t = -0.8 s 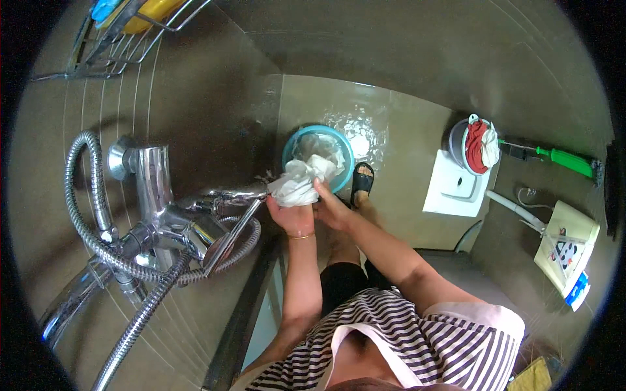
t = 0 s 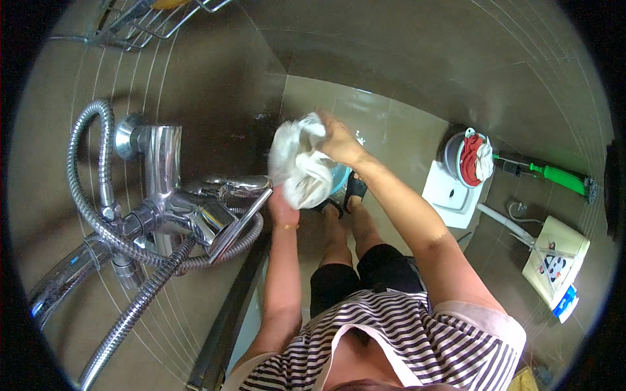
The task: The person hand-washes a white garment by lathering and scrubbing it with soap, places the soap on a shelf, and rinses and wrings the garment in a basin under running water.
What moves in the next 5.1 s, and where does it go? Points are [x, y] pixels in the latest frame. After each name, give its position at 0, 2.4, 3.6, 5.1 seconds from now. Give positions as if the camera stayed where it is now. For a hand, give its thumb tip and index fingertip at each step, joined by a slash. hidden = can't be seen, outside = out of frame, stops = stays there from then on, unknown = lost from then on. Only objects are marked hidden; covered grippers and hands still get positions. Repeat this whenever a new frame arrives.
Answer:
white garment: [301, 162] [300, 172] [291, 161] [288, 182]
left hand: [273, 183]/[277, 172] [280, 149]/[282, 148] [251, 148]/[246, 141] [263, 147]/[277, 159]
right hand: [311, 147]/[310, 115] [298, 147]/[286, 156] [331, 147]/[317, 154] [291, 159]/[287, 162]

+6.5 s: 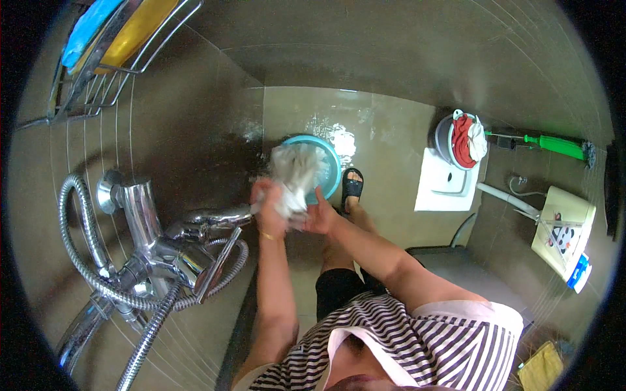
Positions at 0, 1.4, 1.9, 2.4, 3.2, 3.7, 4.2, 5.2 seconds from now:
white garment: [293, 176] [293, 181] [281, 169] [294, 188] [307, 180] [295, 188] [295, 199] [306, 184]
left hand: [274, 193]/[269, 186] [307, 221]/[301, 209] [289, 189]/[267, 180] [274, 227]/[274, 211] [295, 209]/[315, 203] [273, 213]/[271, 205] [264, 161]/[290, 150] [298, 165]/[289, 158]
right hand: [312, 186]/[288, 198] [299, 142]/[278, 156] [264, 164]/[261, 166] [277, 216]/[286, 210] [309, 190]/[303, 171] [283, 217]/[284, 211] [304, 253]/[303, 237] [306, 168]/[296, 176]

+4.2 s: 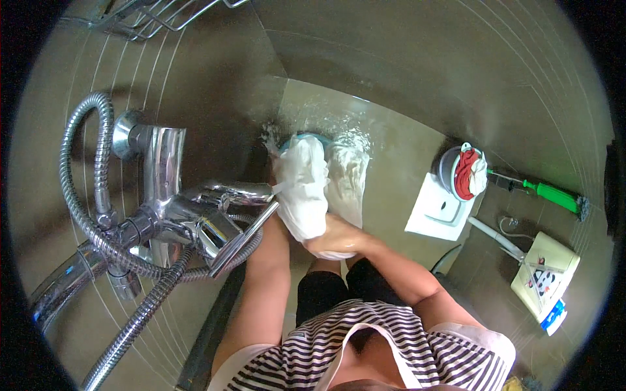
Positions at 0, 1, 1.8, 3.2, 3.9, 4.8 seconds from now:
white garment: [313, 191] [325, 180] [296, 199] [324, 179] [301, 188] [367, 245]
left hand: [291, 147]/[319, 143] [323, 160]/[315, 151] [286, 152]/[293, 148] [257, 167]/[282, 170] [276, 150]/[291, 144] [275, 182]/[278, 188]
right hand: [310, 244]/[312, 229] [329, 165]/[315, 170] [326, 213]/[309, 223] [307, 199]/[316, 187] [317, 225]/[313, 200] [387, 254]/[375, 247]

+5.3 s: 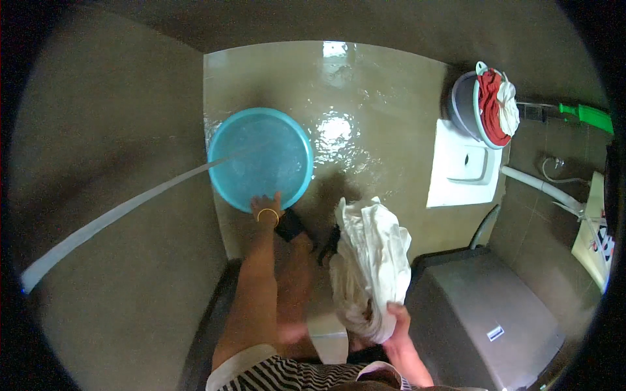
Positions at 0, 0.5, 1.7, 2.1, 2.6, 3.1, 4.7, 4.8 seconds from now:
white garment: [372, 268] [368, 251] [365, 260] [361, 263] [359, 262] [360, 261] [352, 291] [340, 296]
blue plastic basin: [260, 160] [260, 160] [230, 151] [243, 178] [257, 138] [265, 75] [263, 156] [263, 156]
left hand: [284, 197]/[269, 195] [253, 152]/[241, 137] [230, 166]/[222, 166] [274, 194]/[265, 187] [225, 176]/[224, 175] [235, 152]/[232, 143] [218, 125]/[234, 115] [213, 130]/[228, 118]
right hand: [390, 307]/[376, 292] [387, 289]/[373, 280] [379, 306]/[356, 291] [377, 308]/[354, 297] [377, 306]/[354, 291] [384, 307]/[360, 289] [394, 327]/[369, 301] [391, 323]/[362, 297]

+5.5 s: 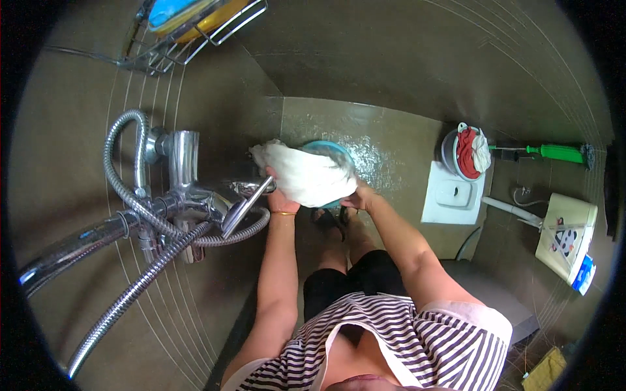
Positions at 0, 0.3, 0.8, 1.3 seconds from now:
white garment: [307, 176] [302, 161] [282, 181] [307, 168]
left hand: [270, 168]/[288, 156] [305, 179]/[300, 169] [270, 185]/[274, 176] [304, 192]/[301, 171]
right hand: [347, 172]/[340, 180] [321, 143]/[309, 154] [303, 200]/[289, 194] [327, 170]/[321, 171]

